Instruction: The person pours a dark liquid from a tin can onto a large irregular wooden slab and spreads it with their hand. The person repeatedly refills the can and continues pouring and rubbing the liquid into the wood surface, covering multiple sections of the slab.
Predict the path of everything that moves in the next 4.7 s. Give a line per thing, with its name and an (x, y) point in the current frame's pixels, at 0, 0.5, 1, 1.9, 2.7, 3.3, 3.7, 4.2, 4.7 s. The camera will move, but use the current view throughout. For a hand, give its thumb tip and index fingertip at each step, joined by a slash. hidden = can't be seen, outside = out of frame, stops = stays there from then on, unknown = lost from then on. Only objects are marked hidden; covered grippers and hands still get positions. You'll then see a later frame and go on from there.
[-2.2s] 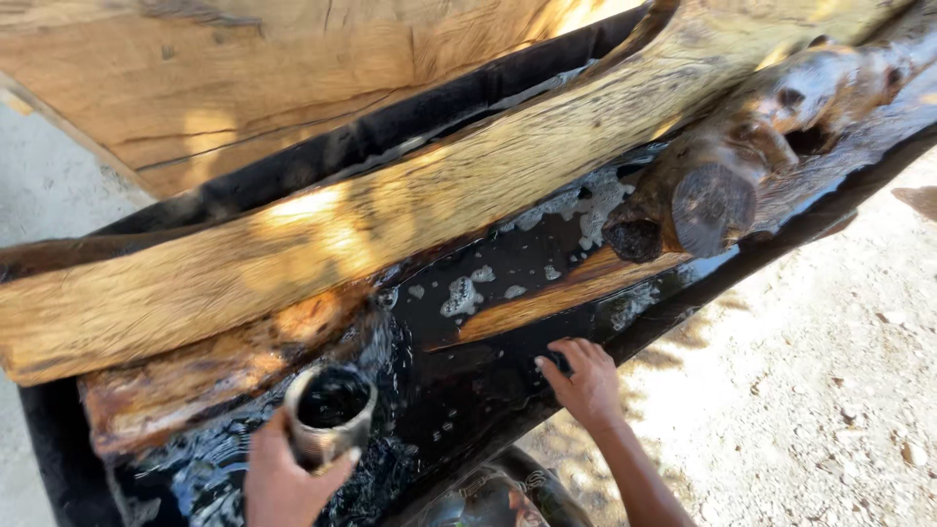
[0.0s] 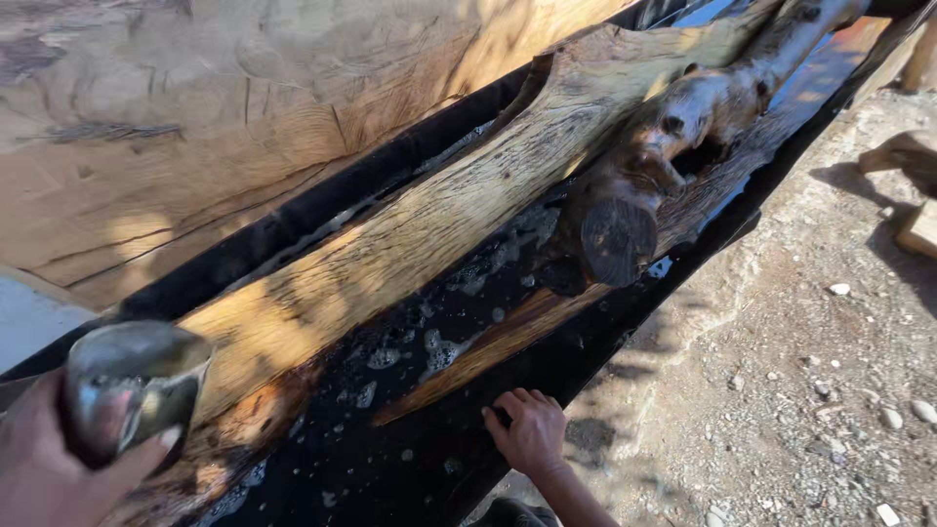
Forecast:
ribbed metal tin can: (135, 395) hidden hidden (273, 250) (178, 296) outside outside (18, 408) (224, 289)
right hand: (486, 410)/(500, 411) (491, 418)/(505, 415) (545, 276)/(561, 262) (576, 264)/(606, 206) (575, 260)/(606, 197) (580, 249)/(619, 191) (577, 245)/(612, 200) (574, 258)/(606, 196) (571, 262)/(602, 201)

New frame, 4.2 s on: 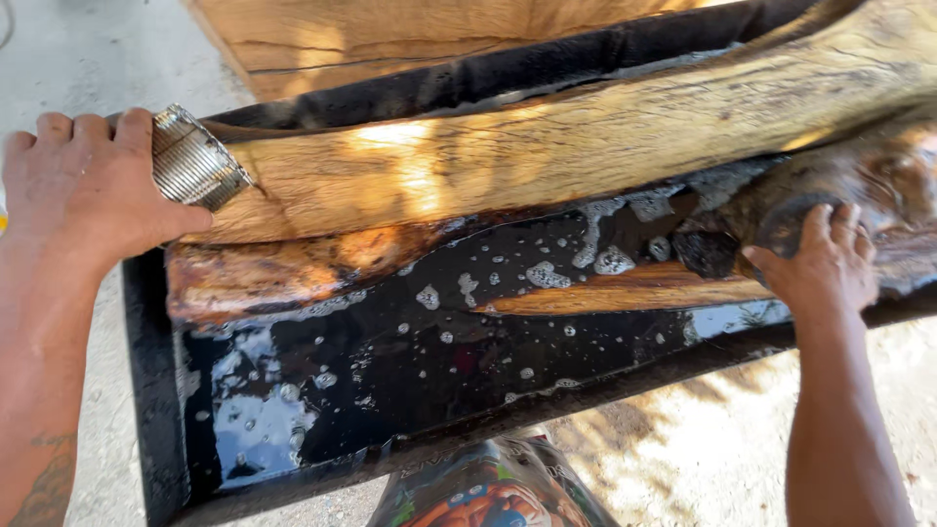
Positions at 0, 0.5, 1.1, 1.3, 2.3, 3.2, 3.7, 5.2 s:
ribbed metal tin can: (195, 164) (392, 129) (429, 344) (434, 374) (627, 85) (712, 51) (760, 36) hidden
left hand: (196, 230)/(130, 132) (381, 193)/(351, 80) (417, 383)/(411, 301) (413, 416)/(414, 342) (615, 143)/(609, 39) (704, 97)/outside (745, 88)/outside (924, 404)/(930, 340)
right hand: (741, 256)/(826, 202) (735, 258)/(819, 205) (734, 260)/(816, 209) (735, 260)/(819, 207) (735, 260)/(812, 211) (799, 263)/(833, 215) (807, 267)/(832, 217) unknown

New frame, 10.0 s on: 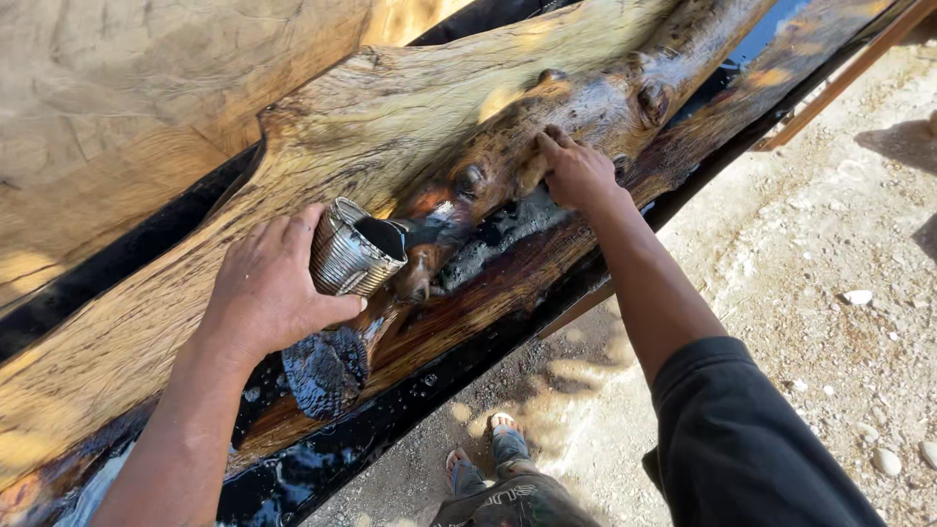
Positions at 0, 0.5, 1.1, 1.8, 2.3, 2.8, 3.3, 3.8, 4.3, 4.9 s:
ribbed metal tin can: (356, 252) (419, 184) (381, 73) (313, 46) (317, 30) (317, 31) (143, 344) outside outside (216, 453)
left hand: (357, 308)/(314, 202) (425, 226)/(382, 125) (392, 119)/(336, 8) (326, 94)/outside (337, 72)/outside (337, 82)/outside (197, 359)/(46, 334) outside outside outside/(201, 470)
right hand: (564, 174)/(536, 134) (568, 187)/(539, 137) (567, 182)/(540, 133) (549, 179)/(538, 137) (544, 181)/(538, 138) (539, 180)/(539, 138) (530, 166)/(541, 117) (500, 176)/(514, 107) (538, 279)/(544, 249) (536, 311)/(549, 294)

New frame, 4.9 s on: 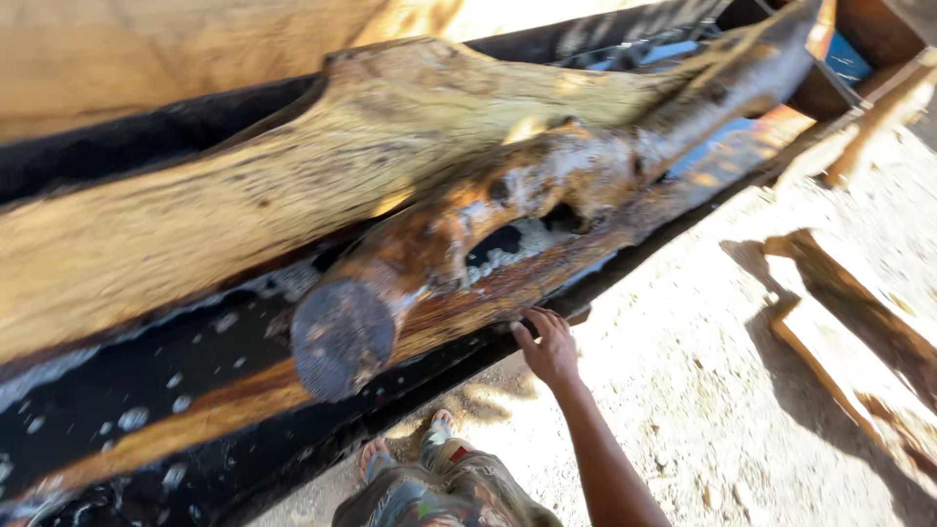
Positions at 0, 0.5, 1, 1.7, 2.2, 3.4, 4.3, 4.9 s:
ribbed metal tin can: (142, 422) (261, 304) (369, 198) (482, 86) (497, 74) (577, 59) (606, 54) (579, 63)
right hand: (515, 324)/(526, 311) (542, 295)/(559, 279) (611, 197)/(633, 168) (604, 195)/(618, 159) stops

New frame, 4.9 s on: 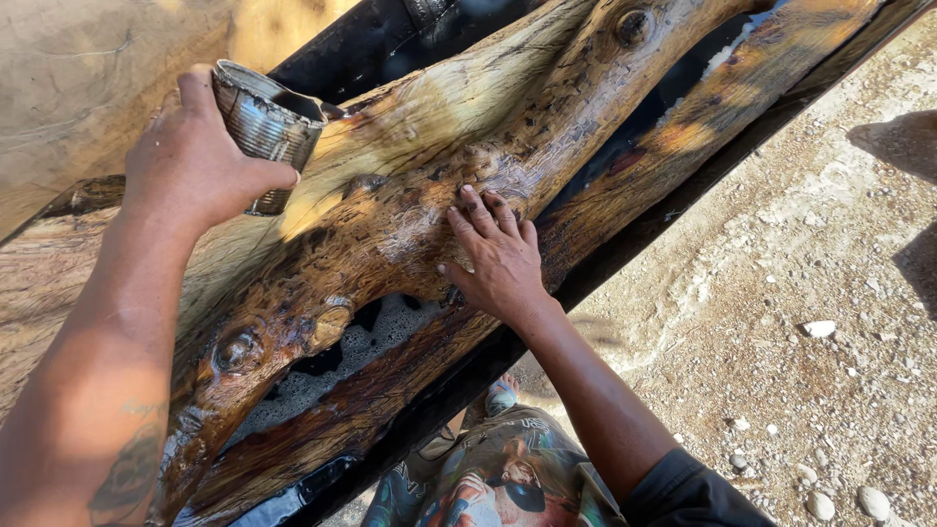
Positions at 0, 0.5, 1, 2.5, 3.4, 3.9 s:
ribbed metal tin can: (269, 135) (257, 247) (319, 263) (486, 66) (368, 53) (348, 175)
left hand: (289, 182)/(202, 79) (261, 314)/(196, 199) (317, 324)/(273, 214) (480, 120)/outside (363, 118)/outside (382, 229)/(267, 135)
right hand: (446, 272)/(454, 209) (447, 270)/(454, 205) (449, 269)/(454, 205) (535, 265)/(550, 243) (531, 262)/(546, 243) (534, 269)/(551, 250)

